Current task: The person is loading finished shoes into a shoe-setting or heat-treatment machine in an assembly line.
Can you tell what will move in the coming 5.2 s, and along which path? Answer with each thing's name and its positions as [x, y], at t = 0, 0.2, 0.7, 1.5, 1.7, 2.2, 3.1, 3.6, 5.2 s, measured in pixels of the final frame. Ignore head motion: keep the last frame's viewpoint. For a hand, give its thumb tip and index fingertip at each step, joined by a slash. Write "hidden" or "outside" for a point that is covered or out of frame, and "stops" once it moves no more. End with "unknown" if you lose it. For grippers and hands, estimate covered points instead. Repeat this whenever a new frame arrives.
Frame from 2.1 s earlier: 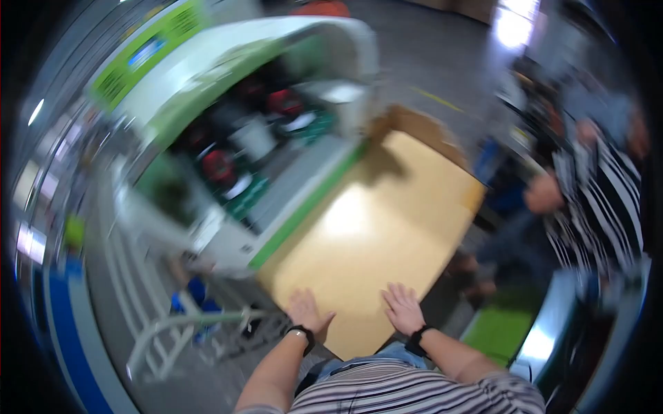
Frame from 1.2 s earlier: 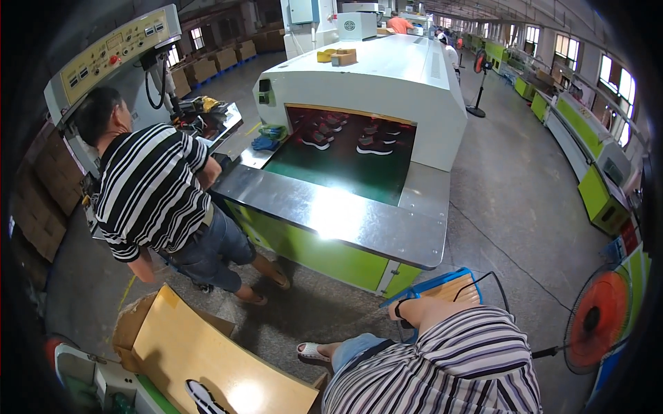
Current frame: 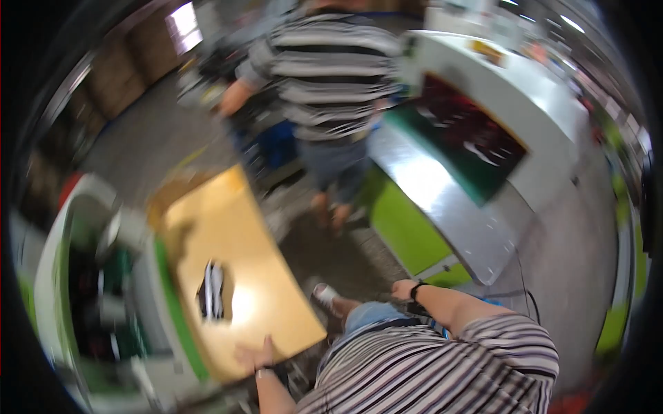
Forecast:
black sneaker with red laces: [212, 291] [212, 291] [212, 291] [243, 288] [239, 287] [228, 314] [240, 357] stops
left hand: [270, 336]/[237, 345] [273, 331]/[237, 339] [275, 328]/[244, 336] [392, 369]/[392, 373] [378, 385]/[379, 389] [444, 372]/[443, 369] [429, 405]/[430, 403] outside outside
right hand: [392, 298]/[394, 294] [396, 292]/[399, 290] [268, 269]/[254, 261] [231, 273]/[228, 267] [234, 285]/[224, 266] [237, 295]/[217, 285] [310, 370]/[303, 366] [325, 390]/[326, 389] outside

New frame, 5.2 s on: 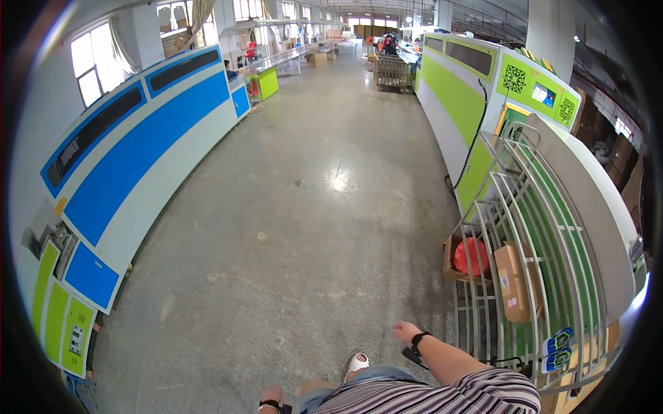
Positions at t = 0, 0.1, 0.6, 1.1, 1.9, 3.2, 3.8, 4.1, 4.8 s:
left hand: [279, 390]/[274, 392] [283, 374]/[282, 378] [266, 352]/[264, 351] [267, 330]/[263, 328] [273, 332]/[270, 332] [279, 315]/[275, 314] [261, 339]/[258, 342] [263, 338]/[261, 342] [277, 345]/[276, 350]
right hand: [392, 331]/[393, 331] [389, 327]/[390, 326] [430, 387]/[435, 389] [368, 378]/[372, 380] [373, 386]/[378, 388] [363, 387]/[367, 389] [360, 388]/[367, 390] [362, 389]/[369, 390] [363, 393]/[368, 393]

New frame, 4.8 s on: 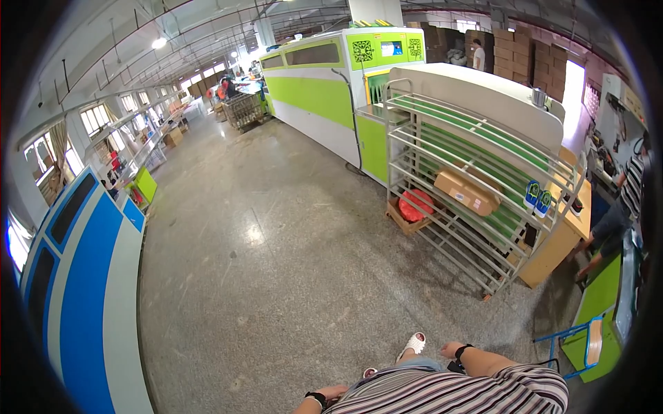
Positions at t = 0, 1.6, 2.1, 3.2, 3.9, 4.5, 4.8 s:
left hand: [349, 389]/[350, 394] [390, 376]/[388, 373] [427, 358]/[420, 360] [436, 327]/[431, 328] [386, 310]/[381, 312] [429, 309]/[424, 309] [455, 306]/[449, 306]
right hand: [439, 354]/[440, 351] [482, 375]/[482, 376] [501, 376]/[499, 377] [494, 375]/[492, 376] [485, 369]/[484, 372] [504, 374]/[501, 378] [502, 390]/[498, 392]

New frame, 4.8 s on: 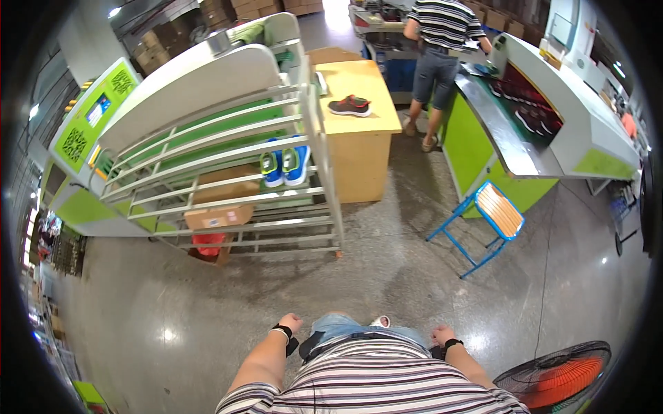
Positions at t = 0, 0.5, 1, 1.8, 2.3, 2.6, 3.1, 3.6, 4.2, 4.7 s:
black sneaker with red laces: [350, 107] [350, 107] [350, 107] [350, 107] [347, 111] [370, 97] [366, 90] [364, 89] [295, 40] [275, 48]
black sneaker with red laces: hidden hidden [334, 61] [334, 61] [318, 72] [320, 67] [348, 60] [339, 72] [284, 56] [269, 60]
black sneaker with red laces: hidden hidden hidden hidden hidden hidden [335, 32] [335, 32] [335, 32] [330, 58]
left hand: [303, 322]/[300, 322] [338, 290]/[334, 288] [367, 230]/[363, 232] [344, 178]/[344, 181] [302, 117]/[309, 123] [307, 107]/[312, 113] [349, 97]/[337, 93] [343, 97]/[325, 97] [283, 66]/[263, 69] [319, 91]/[305, 88]
right hand: [432, 331]/[430, 334] [439, 346]/[437, 352] [461, 294]/[460, 296] [431, 151]/[428, 150] [359, 119]/[356, 110] [378, 101]/[380, 98] [376, 100]/[375, 90] [375, 99]/[372, 89] [302, 43]/[297, 37] [329, 73]/[325, 64]

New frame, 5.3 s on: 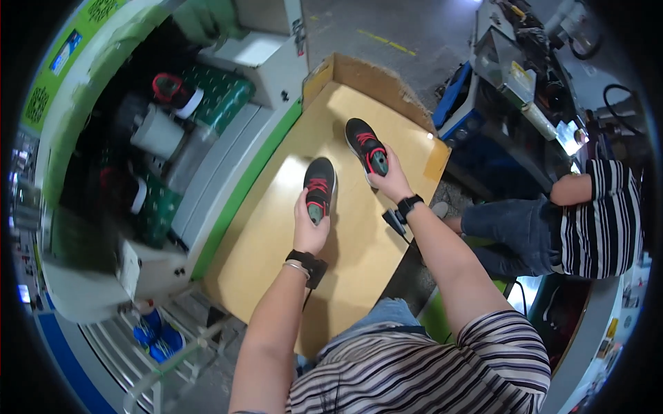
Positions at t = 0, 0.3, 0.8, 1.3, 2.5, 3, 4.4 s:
black sneaker with red laces: [318, 190] [292, 259] [257, 280] [139, 202] [96, 212] stops
black sneaker with red laces: [367, 148] [331, 237] [315, 257] [181, 100] [144, 106] stops
black sneaker with red laces: hidden hidden hidden [365, 143] [294, 232] [293, 288] [295, 278]
left hand: [326, 219]/[306, 189] [325, 274]/[283, 260] [261, 281]/[244, 256] [161, 196]/[127, 198] [292, 289]/[265, 276] [291, 287]/[263, 273] [294, 293]/[258, 276]
right hand: [372, 174]/[385, 145] [348, 262]/[350, 227] [332, 268]/[337, 235] [210, 101]/[219, 62] [320, 232]/[309, 198] [319, 278]/[305, 247] [304, 276]/[300, 241]

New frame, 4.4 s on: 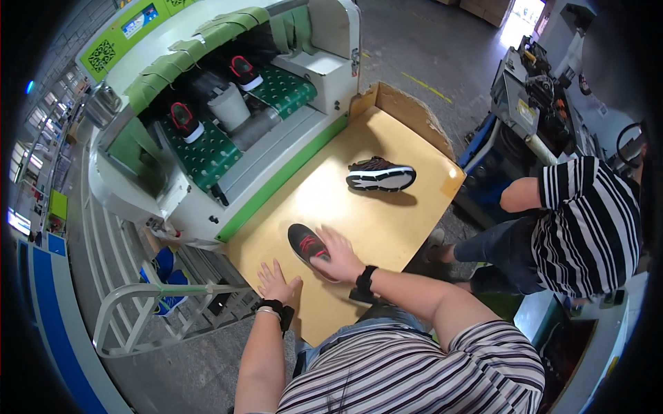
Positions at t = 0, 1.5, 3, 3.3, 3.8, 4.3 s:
black sneaker with red laces: [312, 249] [269, 256] [257, 271] stops
black sneaker with red laces: [380, 176] [297, 248] [281, 256] stops
black sneaker with red laces: hidden hidden [357, 133] [357, 133] [363, 138] [384, 141]
left hand: [301, 281]/[272, 260] [288, 275]/[262, 253] [294, 269]/[271, 251] [294, 268]/[272, 251] unknown
right hand: [317, 259]/[321, 228] [304, 269]/[306, 239] [321, 266]/[314, 256] [319, 172]/[318, 151] [358, 157]/[366, 151] [384, 160]/[395, 147]

